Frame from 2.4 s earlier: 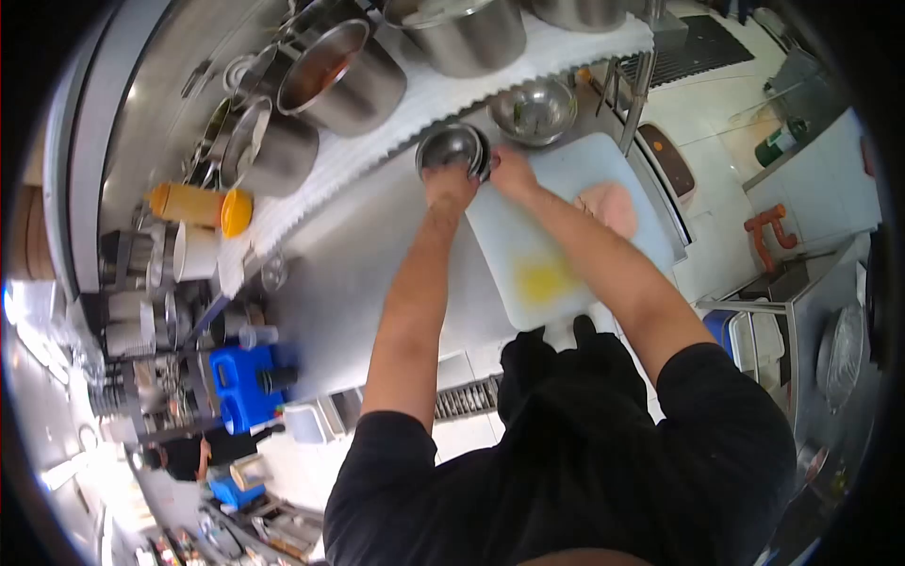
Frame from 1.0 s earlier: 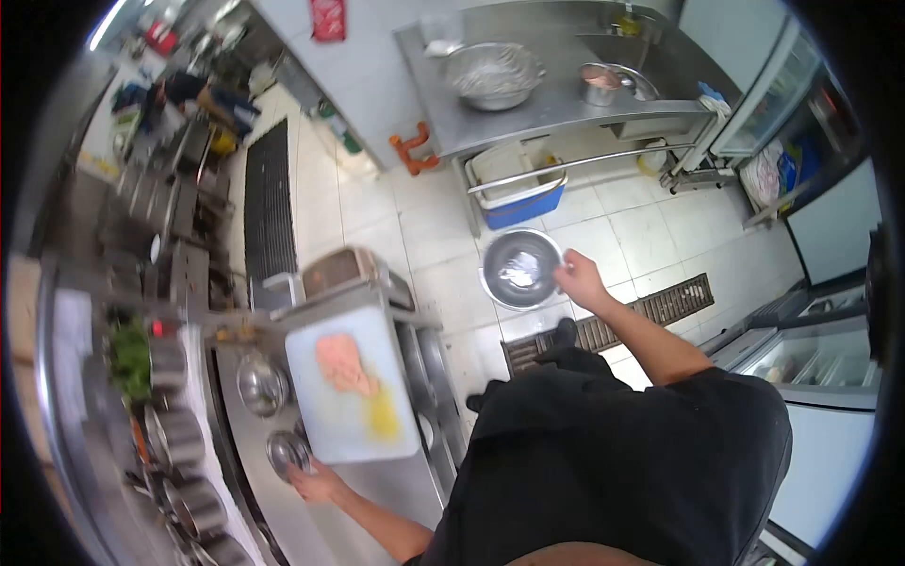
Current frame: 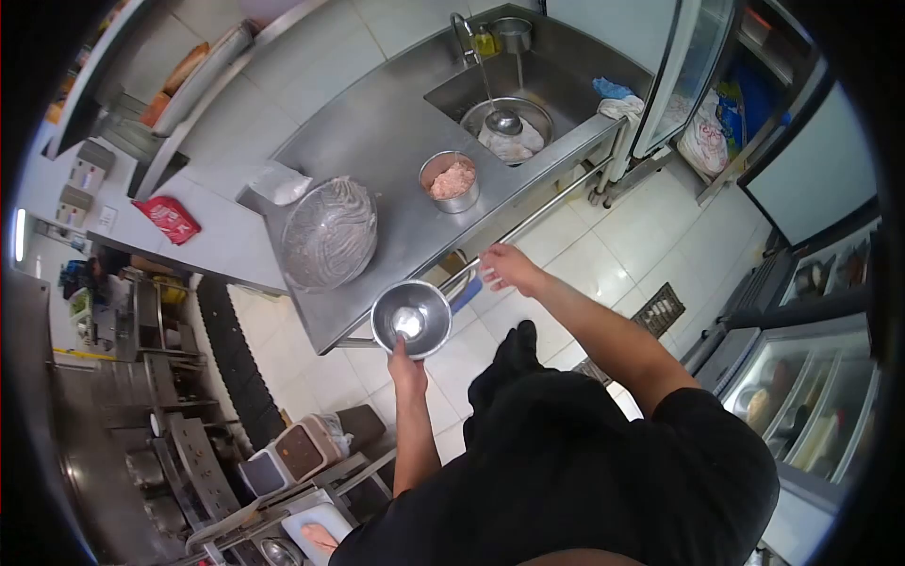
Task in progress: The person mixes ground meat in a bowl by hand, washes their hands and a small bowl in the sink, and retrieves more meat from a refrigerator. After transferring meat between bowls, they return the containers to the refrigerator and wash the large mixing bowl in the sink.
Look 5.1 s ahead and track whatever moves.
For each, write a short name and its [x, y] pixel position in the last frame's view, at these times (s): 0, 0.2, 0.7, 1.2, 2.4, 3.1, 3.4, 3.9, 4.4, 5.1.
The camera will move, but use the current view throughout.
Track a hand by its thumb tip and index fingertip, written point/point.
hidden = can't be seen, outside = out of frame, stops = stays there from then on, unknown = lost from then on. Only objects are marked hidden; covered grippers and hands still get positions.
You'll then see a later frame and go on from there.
small steel bowl: [412, 318] [412, 268] [411, 233] [425, 162] [423, 198] [453, 179] [508, 111] [621, 89] [797, 152] hidden
cylindrical steel container: [450, 183] [450, 183] [449, 178] [410, 130] [473, 121] [574, 115] [574, 117] hidden hidden hidden
lump of pink ground meat: [451, 180] [451, 180] [451, 175] hidden [424, 195] [458, 172] [511, 106] [620, 89] [795, 154] hidden
left hand: [398, 333]/[399, 325] [400, 281]/[389, 281] [394, 243]/[384, 252] [394, 169]/[405, 166] [402, 213]/[411, 201] [433, 183]/[437, 185] [489, 102]/[494, 111] [590, 85]/[595, 98] [696, 123]/[691, 130] [772, 100]/[768, 95]
right hand: [480, 256]/[480, 262] [470, 208]/[473, 220] [456, 195]/[451, 201] [444, 132]/[441, 112] [492, 139]/[492, 139] [579, 99]/[579, 101] [578, 99]/[579, 102] [643, 103]/[639, 107] [789, 184]/[786, 184] unknown

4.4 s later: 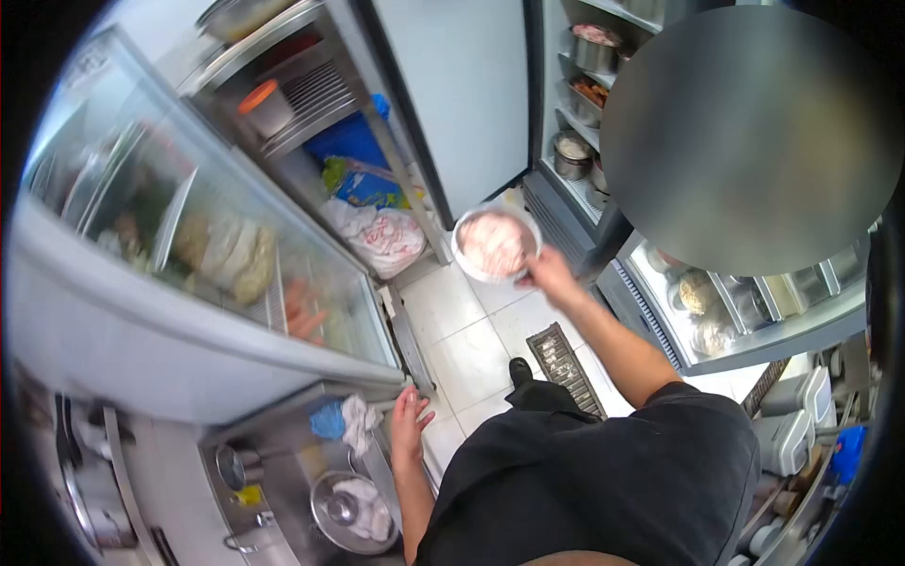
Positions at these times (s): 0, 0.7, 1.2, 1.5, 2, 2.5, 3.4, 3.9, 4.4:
small steel bowl: [496, 242] [633, 39] [619, 31] [619, 31] hidden hidden hidden hidden hidden
lump of pink ground meat: [495, 243] [633, 39] [620, 30] [620, 30] hidden hidden hidden hidden hidden
large steel mixing bowl: outside outside outside outside outside outside outside outside [311, 523]
solid gray refrigerator door: [464, 92] [464, 92] [433, 33] [457, 25] [611, 65] [581, 118] [581, 118] [581, 118] hidden
left hand: [411, 395]/[413, 388] [381, 193]/[370, 188] [415, 98]/[387, 91] [441, 109]/[422, 103] [528, 202]/[513, 193] [506, 351]/[486, 355] outside outside [292, 554]/[293, 553]
right hand: [522, 258]/[516, 255] [630, 51]/[627, 51] [586, 301]/[594, 310] [595, 355]/[600, 355] [579, 188]/[596, 192] [608, 173]/[604, 201] [485, 420]/[483, 411] [374, 465]/[376, 463] [267, 501]/[266, 496]

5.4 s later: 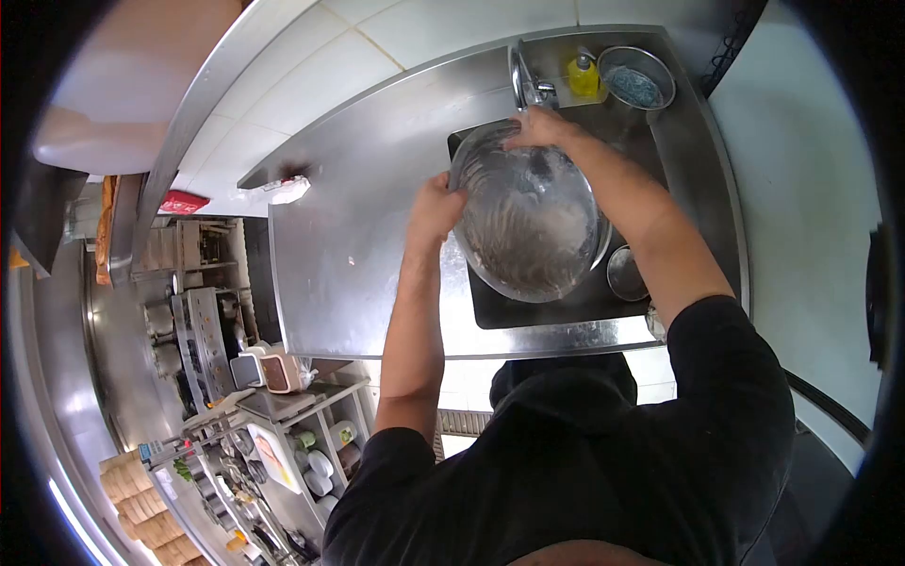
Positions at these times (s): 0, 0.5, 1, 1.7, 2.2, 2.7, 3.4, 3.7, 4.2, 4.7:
large steel mixing bowl: [525, 212] [534, 212] [572, 187] [651, 246] [640, 248] [528, 185] [533, 156] [546, 156] [544, 151] [571, 188]
left hand: [466, 194]/[466, 189] [477, 202]/[469, 207] [491, 173]/[497, 165] [575, 273]/[565, 274] [560, 279]/[551, 280] [482, 198]/[481, 184] [488, 169]/[489, 167] [494, 177]/[495, 169] [486, 186]/[486, 178] [490, 212]/[494, 208]
right hand: [507, 149]/[514, 128] [512, 156]/[521, 134] [586, 173]/[593, 176] [616, 257]/[617, 262] [631, 249]/[643, 262] [571, 145]/[576, 132] [511, 252]/[525, 225] [588, 221]/[592, 202] [564, 223]/[567, 215] [598, 225]/[621, 219]

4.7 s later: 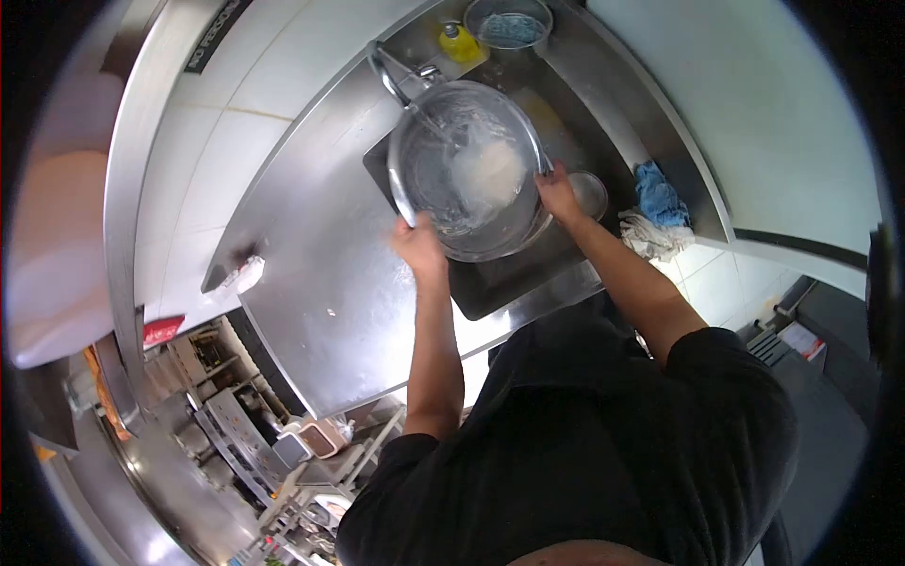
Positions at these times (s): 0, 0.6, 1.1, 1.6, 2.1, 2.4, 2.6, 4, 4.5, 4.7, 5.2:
large steel mixing bowl: [468, 170] [559, 183] [455, 189] [455, 201] [461, 196] [476, 194] [492, 201] [467, 171] [547, 161] [564, 196] [513, 158]
left hand: [425, 216]/[426, 211] [527, 231]/[513, 240] [403, 227]/[400, 216] [396, 236]/[398, 227] [425, 237]/[424, 231] [423, 237]/[421, 227] [434, 240]/[433, 229] [423, 218]/[415, 205] [516, 196]/[514, 185] [552, 232]/[554, 227] [512, 180]/[510, 178]
right hand: [536, 176]/[556, 159] [563, 188]/[562, 198] [506, 145]/[516, 125] [462, 138]/[466, 112] [464, 128]/[462, 137] [424, 233]/[424, 226] [430, 206]/[431, 206] [529, 125]/[533, 104] [620, 151]/[629, 155] [613, 225]/[611, 222] [570, 166]/[577, 162]

